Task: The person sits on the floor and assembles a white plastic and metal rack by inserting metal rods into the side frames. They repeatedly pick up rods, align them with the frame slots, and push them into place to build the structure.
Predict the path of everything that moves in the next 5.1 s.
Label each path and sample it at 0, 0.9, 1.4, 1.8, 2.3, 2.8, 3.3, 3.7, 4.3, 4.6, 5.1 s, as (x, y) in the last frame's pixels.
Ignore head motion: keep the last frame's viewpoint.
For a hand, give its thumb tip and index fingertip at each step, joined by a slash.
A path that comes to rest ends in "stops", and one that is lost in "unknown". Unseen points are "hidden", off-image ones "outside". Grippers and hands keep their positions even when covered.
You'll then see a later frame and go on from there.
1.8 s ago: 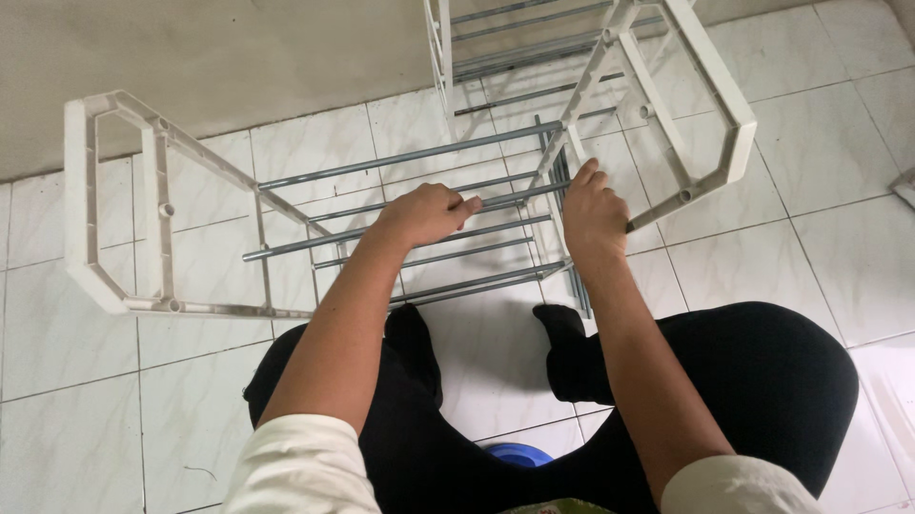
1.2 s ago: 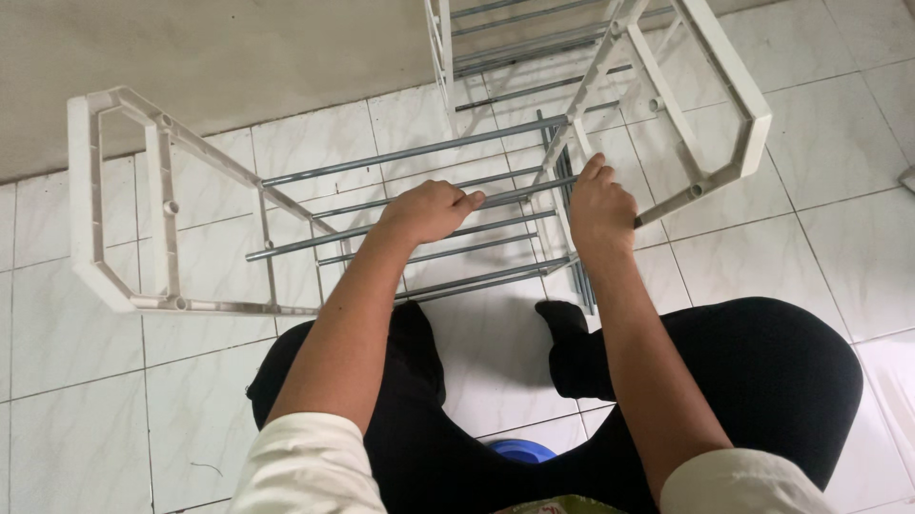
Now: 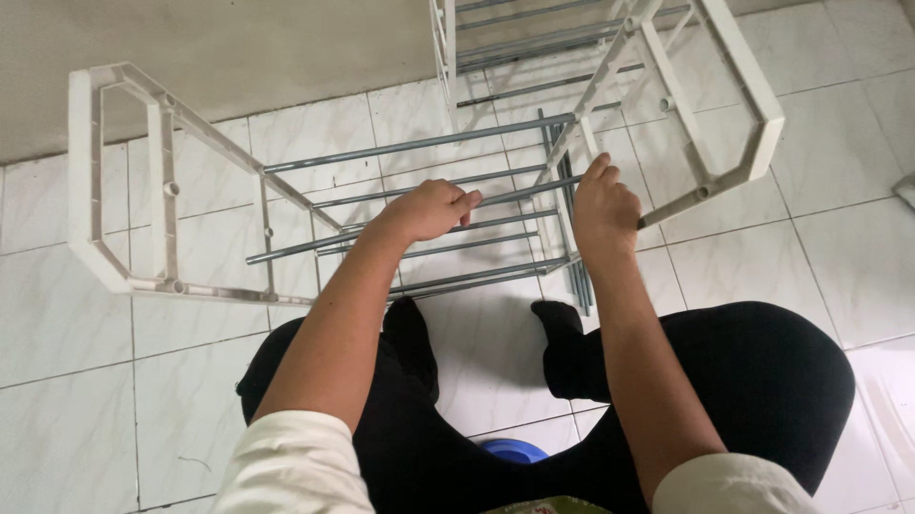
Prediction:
white plastic rack with metal rods: (436, 217) (438, 209) (421, 201) stops
gray metal rod: (415, 218) (398, 206) (386, 120) (727, 76) (685, 151) (587, 211) (579, 215) (573, 220) stops
left hand: (483, 195)/(465, 225) (474, 210)/(449, 219) (512, 212)/(498, 183) (609, 247)/(610, 220) (588, 320)/(596, 281) (575, 295)/(574, 242) (554, 295)/(549, 261) (551, 292)/(544, 266) (546, 291)/(542, 267) (549, 286)/(545, 268) (578, 286)/(567, 274)
right hand: (595, 193)/(613, 154) (596, 206)/(619, 154) (551, 230)/(552, 220) (738, 227)/(735, 209) (657, 249)/(667, 238) (599, 283)/(608, 282) (592, 276)/(600, 275) (566, 277)/(571, 249) (578, 295)/(577, 268) (583, 283)/(595, 259) (631, 271)/(628, 247)

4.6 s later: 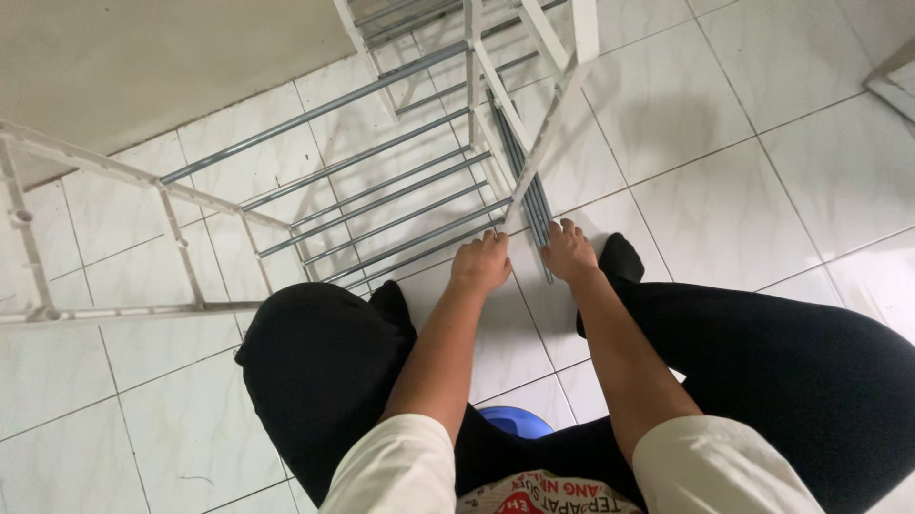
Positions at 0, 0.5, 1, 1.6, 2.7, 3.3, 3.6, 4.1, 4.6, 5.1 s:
white plastic rack with metal rods: (357, 186) (357, 186) (357, 186) (357, 186) (417, 207) (417, 219) (415, 218) (419, 222) stops
gray metal rod: (315, 111) (315, 111) (315, 111) (376, 120) (367, 162) (404, 183) (393, 185) (406, 189) (401, 196) (403, 196)
left hand: (506, 261)/(499, 242) (528, 259)/(516, 248) (391, 236)/(374, 230) (307, 265)/(281, 247) (195, 245)/(189, 248) (200, 244)/(208, 256) (199, 245)/(208, 254) (202, 245)/(220, 260) (195, 246)/(209, 263) (191, 246)/(208, 260)
right hand: (543, 250)/(552, 223) (576, 235)/(571, 209) (528, 241)/(518, 215) (376, 171)/(359, 125) (351, 198)/(313, 171) (298, 206)/(342, 211) (273, 234)/(288, 212) (251, 224)/(301, 231) (245, 247)/(271, 228) (252, 237)/(285, 230)

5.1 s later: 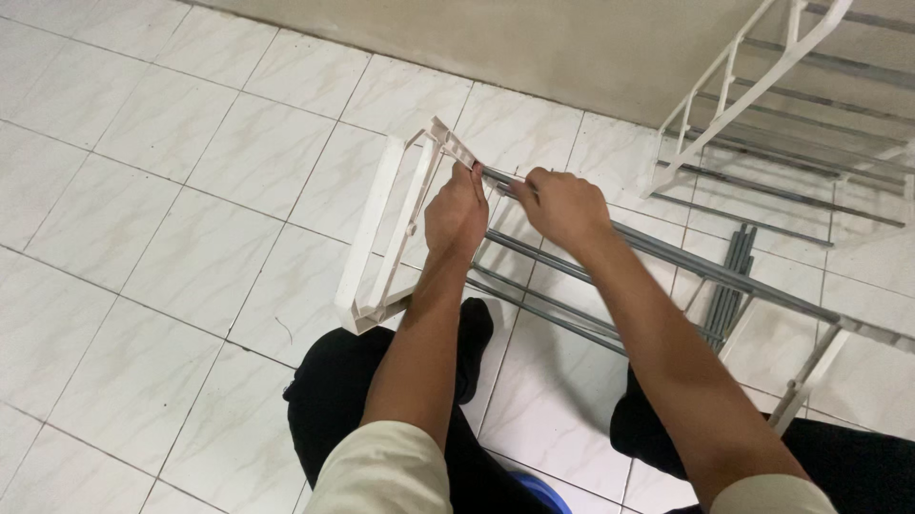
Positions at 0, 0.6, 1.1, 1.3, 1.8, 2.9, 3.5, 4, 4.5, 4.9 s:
white plastic rack with metal rods: (595, 268) (602, 270) (598, 268) (599, 270) (614, 279) (592, 267) stops
gray metal rod: (655, 244) (660, 234) (649, 238) (654, 239) (642, 227) (632, 210) (612, 220) stops
left hand: (479, 164)/(470, 180) (477, 165)/(469, 177) (496, 178)/(473, 159) (489, 181)/(472, 159) (486, 179)/(466, 159) (650, 248)/(659, 196) (676, 238)/(649, 234) (680, 242)/(659, 226) (688, 241)/(651, 242) (699, 257)/(683, 238)
right hand: (517, 188)/(535, 200) (520, 163)/(546, 200) (513, 181)/(524, 199) (528, 209)/(541, 169) (744, 288)/(778, 279) (815, 279)/(850, 265) (818, 255)/(819, 275) (814, 262)/(806, 284) (817, 263)/(818, 275) (819, 261)/(819, 272)

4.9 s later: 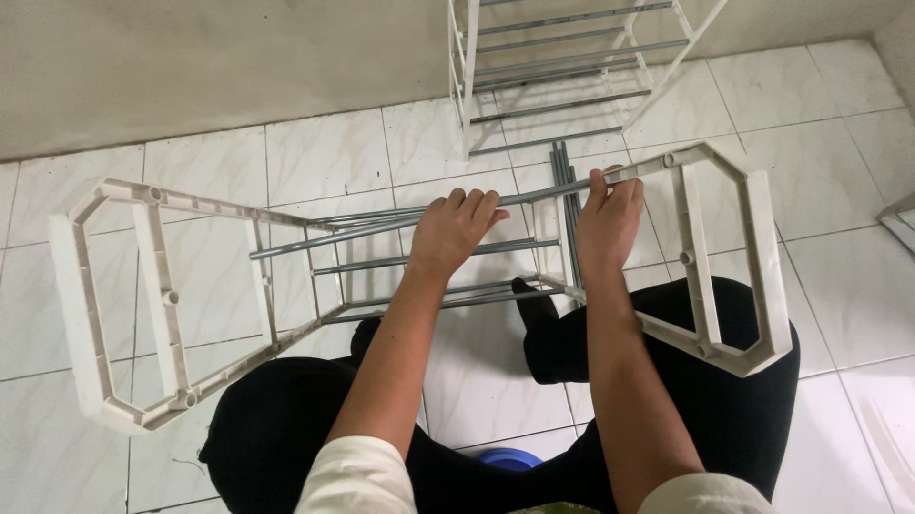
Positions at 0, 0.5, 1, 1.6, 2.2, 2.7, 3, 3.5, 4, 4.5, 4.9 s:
left hand: (507, 214)/(486, 203) (506, 198)/(479, 202) (508, 190)/(482, 215) (509, 195)/(485, 205) (518, 195)/(494, 193) (520, 196)/(495, 188) (521, 194)/(495, 198) (528, 194)/(501, 194) stops

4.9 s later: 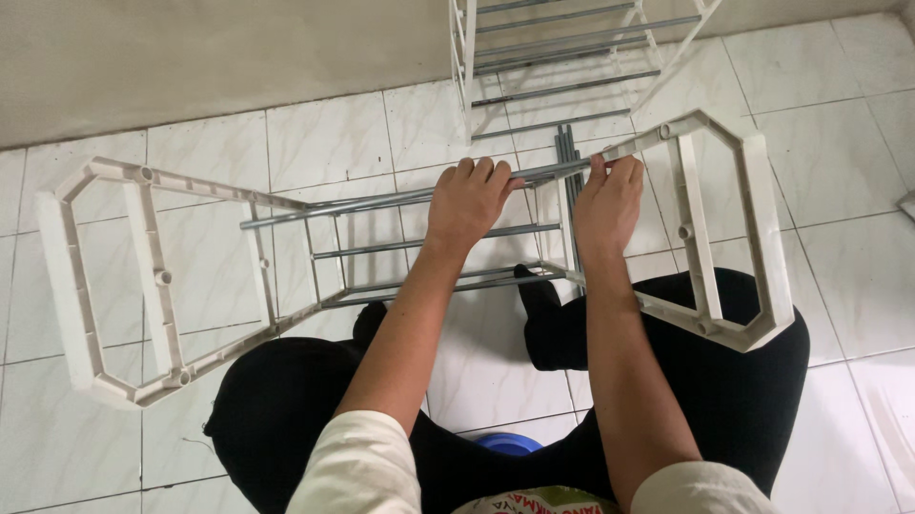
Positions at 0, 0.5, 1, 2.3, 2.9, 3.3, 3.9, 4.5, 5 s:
gray metal rod: (417, 194) (417, 199) (416, 199) (413, 215) (411, 206) (414, 221) (368, 216) (357, 220) (359, 206)
left hand: (521, 184)/(499, 176) (522, 180)/(491, 195) (525, 170)/(500, 196) (532, 189)/(505, 190) (534, 188)/(514, 182) (528, 186)/(505, 201) (473, 170)/(452, 186) (441, 198)/(455, 178) (434, 202)/(447, 185)
right hand: (594, 159)/(604, 171) (592, 161)/(603, 171) (595, 161)/(604, 169) (589, 165)/(597, 177) (592, 166)/(600, 178) (589, 165)/(598, 176) (590, 163)/(598, 172) (566, 142)/(583, 131) (565, 129)/(611, 101)

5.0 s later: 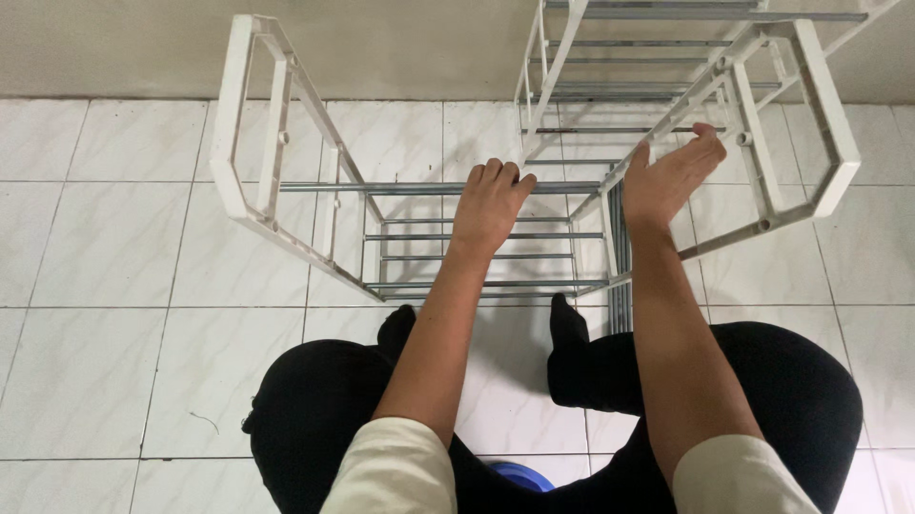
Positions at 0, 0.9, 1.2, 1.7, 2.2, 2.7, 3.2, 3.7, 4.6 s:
white plastic rack with metal rods: (483, 221) (480, 203) stops
gray metal rod: (440, 187) (583, 116) (899, 180) (754, 197) (629, 245) (633, 229) (635, 222) (625, 221) (634, 265)
left hand: (512, 194)/(526, 181) (646, 169)/(662, 163) (699, 236)/(696, 223) (642, 315)/(637, 304) (613, 297)/(607, 292) (602, 295)/(597, 289) (603, 294)/(599, 287) (579, 285)/(576, 278) (457, 310)/(445, 308)
right hand: (645, 146)/(696, 125) (766, 184)/(784, 176) (865, 227)/(851, 232) (691, 285)/(678, 295) (626, 302)/(626, 310) (615, 307)/(627, 305) (612, 303)/(631, 300) (601, 294)/(614, 284) (505, 297)/(508, 277)

